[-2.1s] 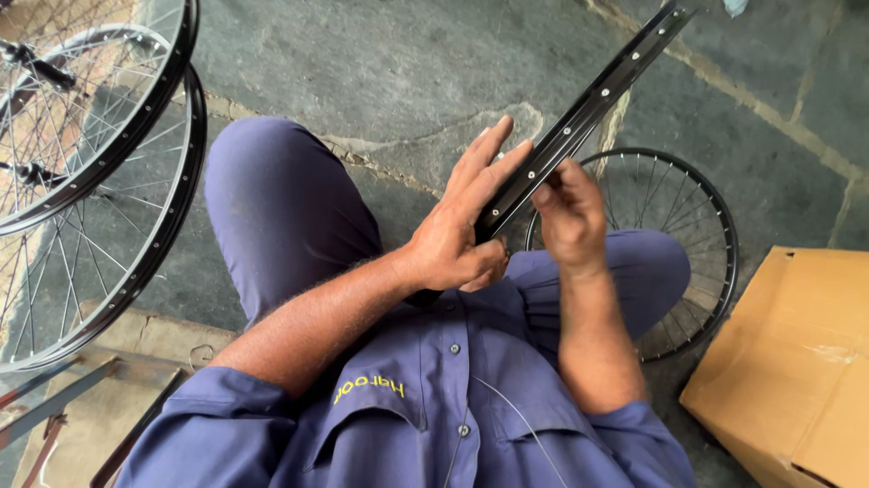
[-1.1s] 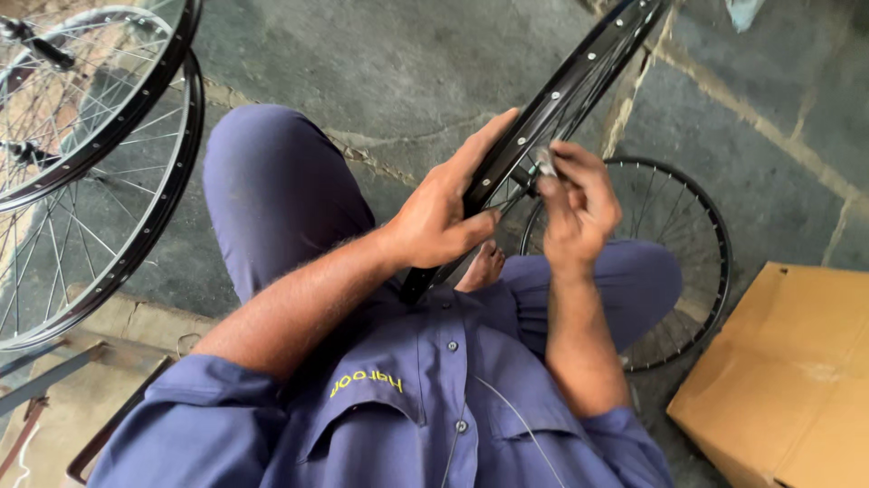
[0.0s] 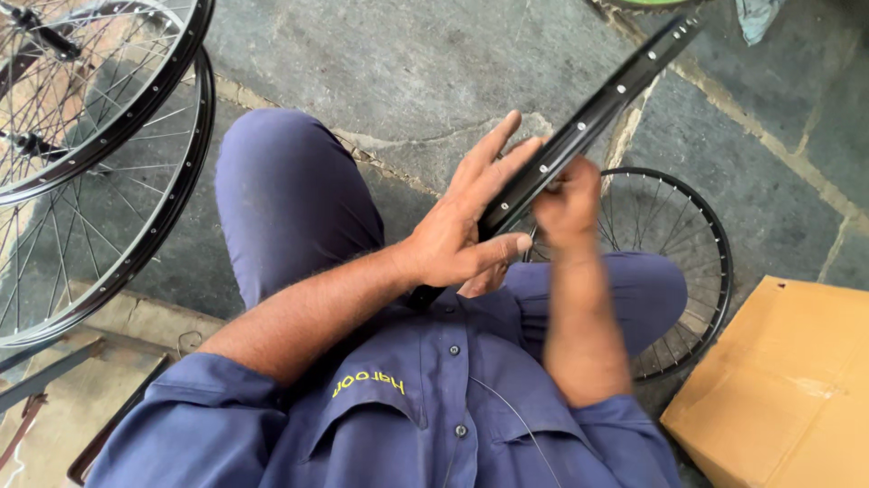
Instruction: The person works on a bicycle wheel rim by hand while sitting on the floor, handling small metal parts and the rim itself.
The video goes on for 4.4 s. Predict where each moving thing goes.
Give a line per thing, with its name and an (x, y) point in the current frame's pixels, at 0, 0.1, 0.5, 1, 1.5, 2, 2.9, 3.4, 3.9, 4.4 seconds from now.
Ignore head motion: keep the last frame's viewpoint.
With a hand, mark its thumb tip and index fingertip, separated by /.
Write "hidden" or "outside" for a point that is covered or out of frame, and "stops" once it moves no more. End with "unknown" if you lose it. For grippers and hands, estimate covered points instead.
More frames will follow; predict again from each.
left hand: (523, 245)/(529, 142) (525, 244)/(528, 141) (520, 243)/(528, 137) (517, 245)/(528, 141) (514, 245)/(524, 146) (561, 167)/(590, 52) (510, 250)/(515, 151) (508, 252)/(517, 154) (512, 245)/(519, 150) (502, 246)/(519, 146)
right hand: (529, 173)/(529, 162) (543, 190)/(540, 167) (531, 184)/(555, 167) (533, 170)/(561, 156) (545, 205)/(533, 163) (544, 149)/(537, 153) (510, 171)/(539, 183) (540, 203)/(538, 166) (517, 172)/(533, 136) (520, 169)/(550, 170)

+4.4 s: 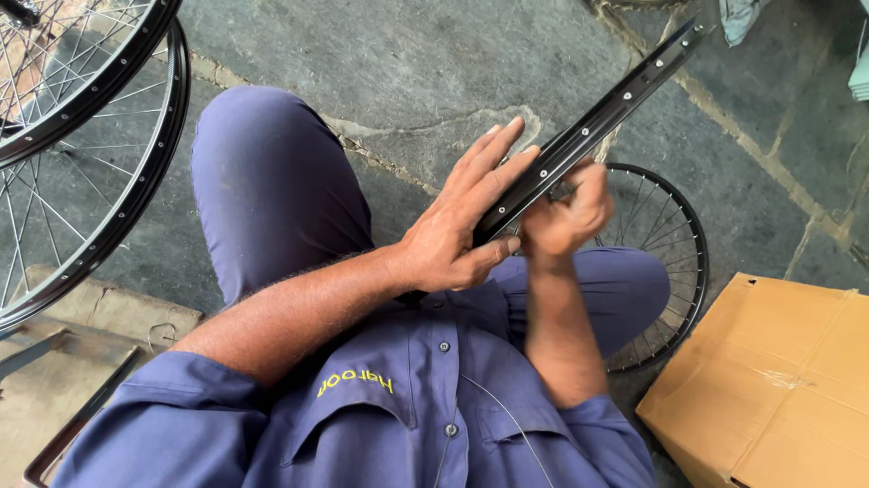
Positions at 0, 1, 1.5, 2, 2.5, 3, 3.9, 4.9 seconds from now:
black spoked bicycle wheel: (554, 164) (557, 164) (559, 168) (543, 169) (616, 155) (542, 98) (539, 176) (515, 158)
small round metal spoke wrench: hidden hidden hidden (551, 166) (703, 199) (756, 242) (566, 178) (516, 198)
left hand: (506, 248)/(528, 147) (514, 249)/(527, 150) (510, 246)/(528, 149) (510, 229)/(520, 170) (576, 205)/(598, 145) outside (467, 247)/(477, 127) (486, 268)/(451, 135)
right hand: (525, 169)/(555, 171) (537, 183)/(542, 170) (523, 173)/(553, 163) (568, 160)/(562, 143) (719, 207)/(719, 196) (770, 256)/(766, 243) (561, 189)/(578, 175) (503, 194)/(519, 173)

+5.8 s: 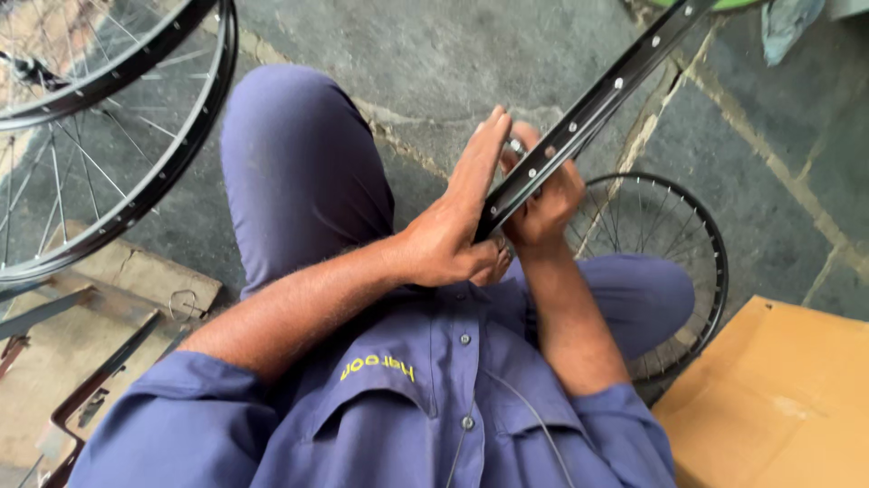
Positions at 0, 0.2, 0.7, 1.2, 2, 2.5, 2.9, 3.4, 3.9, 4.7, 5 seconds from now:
small round metal spoke wrench: hidden hidden hidden hidden (583, 156) (557, 170) hidden hidden hidden hidden hidden
left hand: (493, 244)/(499, 122) (490, 243)/(500, 121) (487, 239)/(499, 118) (486, 238)/(498, 119) (516, 204)/(552, 87) (506, 236)/(529, 122) (508, 234)/(528, 123) (519, 240)/(528, 129) (520, 236)/(533, 122) (529, 233)/(536, 121) (534, 232)/(536, 123)
right hand: (503, 162)/(520, 138) (529, 195)/(517, 156) (531, 174)/(548, 166) (507, 156)/(540, 155) (577, 169)/(593, 152) (554, 177)/(559, 150) (525, 154)/(541, 131) (544, 179)/(568, 147) (541, 172)/(546, 139) (539, 156)/(563, 136) (520, 146)/(544, 115)

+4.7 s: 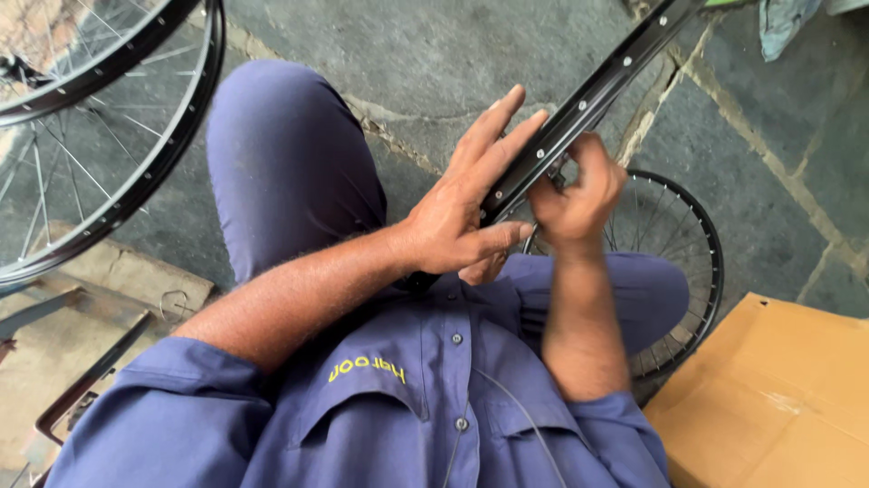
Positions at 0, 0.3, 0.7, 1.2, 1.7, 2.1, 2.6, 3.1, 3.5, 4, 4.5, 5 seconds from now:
black spoked bicycle wheel: (554, 141) (559, 136) (562, 146) (559, 146) (581, 141) (574, 141) (568, 138) (568, 141) (558, 137) stops
left hand: (527, 233)/(534, 119) (532, 232)/(535, 121) (529, 232)/(532, 123) (534, 237)/(539, 130) (542, 239)/(557, 133) (538, 238)/(547, 130) (532, 234)/(546, 125) (539, 228)/(552, 113) (539, 174)/(584, 42) (493, 238)/(524, 127) (518, 242)/(517, 123) (520, 235)/(523, 124)
right hand: (537, 153)/(560, 133) (516, 143)/(542, 111) (524, 153)/(555, 148) (568, 180)/(555, 142) (572, 195)/(564, 142) (540, 166)/(569, 146) (539, 176)/(548, 129) (546, 167)/(566, 147) (571, 168)/(568, 153) (556, 162)/(556, 129) (523, 164)/(552, 159) (514, 161)/(542, 136)

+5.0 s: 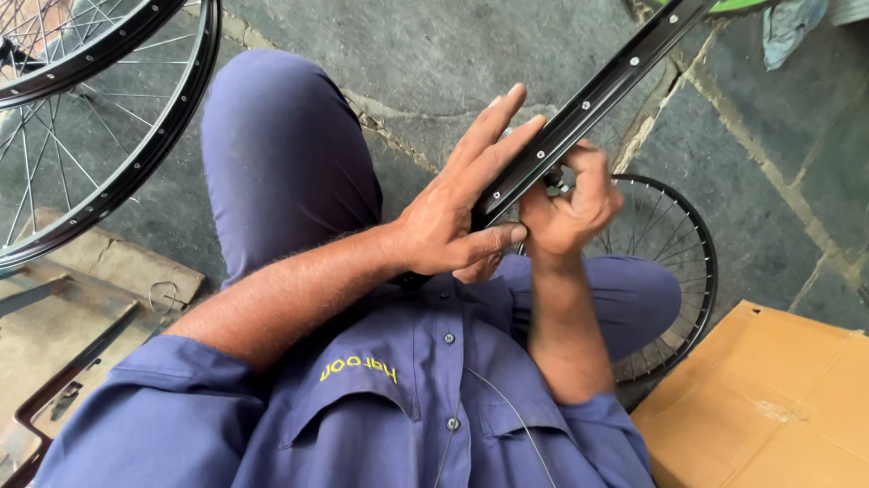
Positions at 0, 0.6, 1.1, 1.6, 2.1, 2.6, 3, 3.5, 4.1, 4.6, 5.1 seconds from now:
black spoked bicycle wheel: (554, 141) (543, 141) (551, 135) (555, 138) (549, 136) (547, 137) (557, 142) (557, 142) (549, 144) (624, 126) (638, 127)
small round metal spoke wrench: hidden hidden hidden hidden hidden hidden hidden hidden hidden (567, 158) (574, 130)
left hand: (518, 236)/(522, 124) (519, 232)/(521, 120) (519, 236)/(522, 121) (521, 232)/(521, 121) (520, 233)/(518, 119) (515, 235)/(515, 123) (515, 237)/(519, 126) (517, 237)/(522, 129) (515, 238)/(518, 130) (717, 242)/(720, 204) (674, 209)/(707, 213)
right hand: (513, 160)/(541, 136) (537, 164)/(527, 120) (537, 162)/(556, 138) (513, 152)/(550, 144) (530, 161)/(536, 130) (548, 166)/(547, 129) (522, 151)/(553, 150) (520, 161)/(544, 131) (519, 175)/(529, 136) (540, 169)/(556, 136) (549, 149)/(562, 115)

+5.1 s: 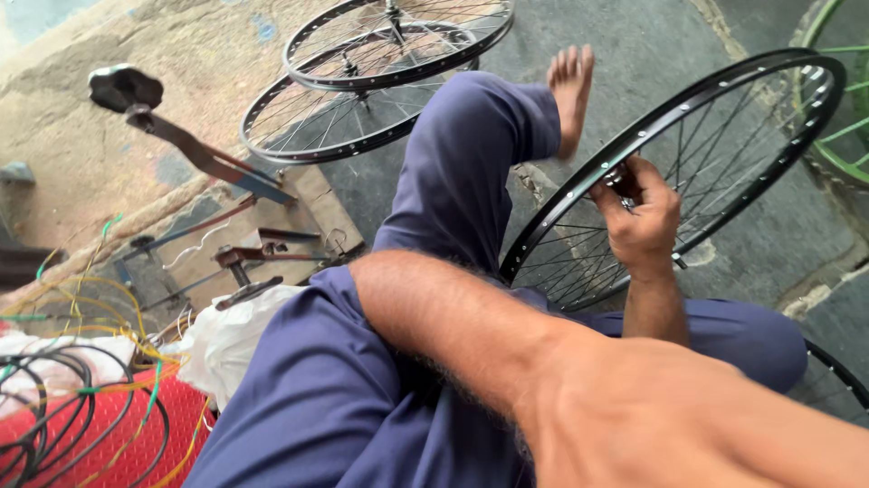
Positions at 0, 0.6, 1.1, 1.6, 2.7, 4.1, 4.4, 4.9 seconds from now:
black spoked bicycle wheel: (665, 187) (672, 191) (664, 180) (658, 174) (671, 212) (639, 178) (636, 178) (630, 180)
small round metal spoke wrench: (614, 178) (607, 198) (599, 200) (594, 193) hidden hidden hidden hidden
left hand: (667, 234)/(700, 251) (742, 385)/(763, 462) (710, 419)/(740, 464) (665, 304)/(708, 290) (601, 261)/(666, 193) (590, 231)/(619, 142) (582, 226)/(618, 146) (589, 227)/(608, 136)
right hand: (591, 185)/(609, 166) (582, 204)/(598, 184) (574, 201)/(590, 182) (574, 200)/(591, 182) (616, 225)/(640, 227) (606, 183)/(628, 202) (600, 198)/(633, 198) (608, 187)/(628, 203)

